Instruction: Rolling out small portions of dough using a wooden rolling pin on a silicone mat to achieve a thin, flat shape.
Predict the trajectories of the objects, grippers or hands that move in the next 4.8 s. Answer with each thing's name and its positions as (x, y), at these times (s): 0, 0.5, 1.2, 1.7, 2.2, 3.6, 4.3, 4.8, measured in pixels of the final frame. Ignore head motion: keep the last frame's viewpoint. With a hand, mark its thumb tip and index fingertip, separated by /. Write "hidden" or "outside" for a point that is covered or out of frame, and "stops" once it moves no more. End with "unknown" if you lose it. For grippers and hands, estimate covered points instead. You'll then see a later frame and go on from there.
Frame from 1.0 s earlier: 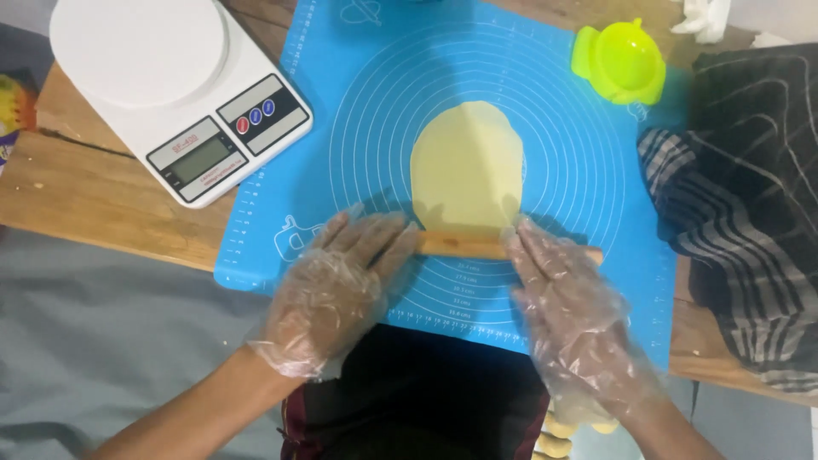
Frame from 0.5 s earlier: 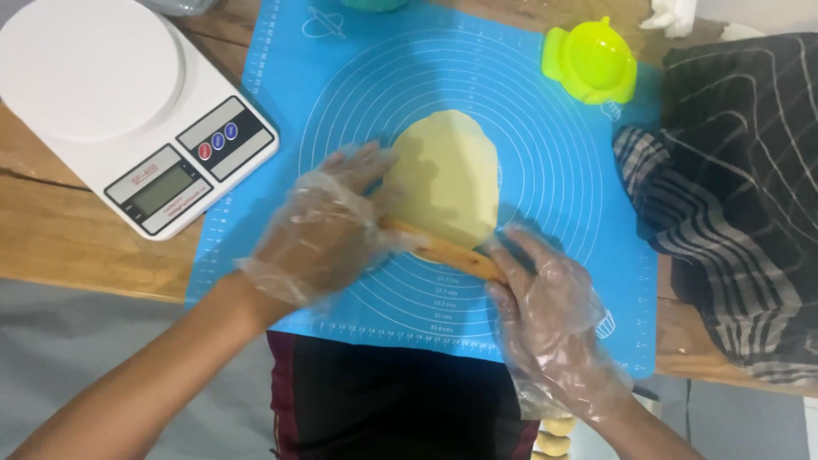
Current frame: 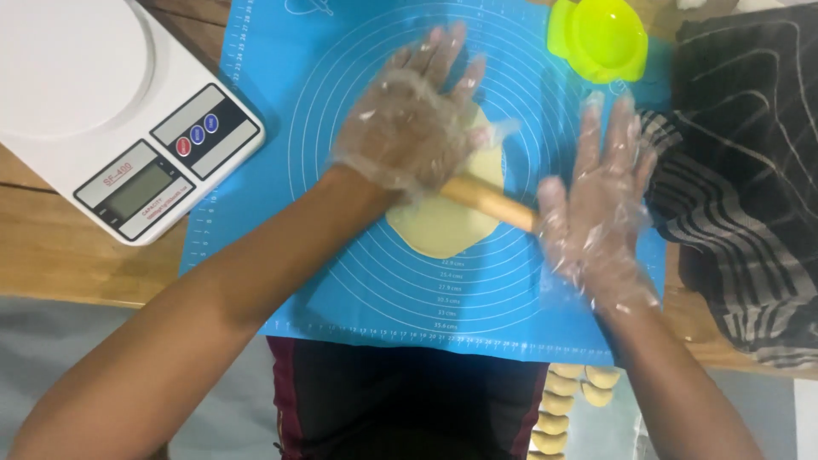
wooden rolling pin: (483, 198) (497, 158) (506, 130) (508, 103) (539, 81) (627, 197) stops
lime green dumpling mold: (599, 38) (599, 38) (599, 38) (599, 38) (599, 38) (602, 31) (621, 4) (590, 41)
flat pale yellow dough: (446, 187) (446, 187) (446, 187) (446, 187) (446, 187) (451, 187) (437, 170) (445, 184)
left hand: (492, 130)/(479, 48) (531, 34)/outside (527, 78)/(528, 28) (515, 43)/outside (437, 254)/(459, 171) (450, 104)/(454, 95) (407, 109)/(422, 100) (495, 126)/(487, 141)
right hand: (548, 175)/(601, 101) (596, 99)/(647, 34) (570, 86)/(578, 33) (542, 131)/(558, 82) (557, 114)/(562, 60) (663, 29)/outside (633, 29)/outside outside

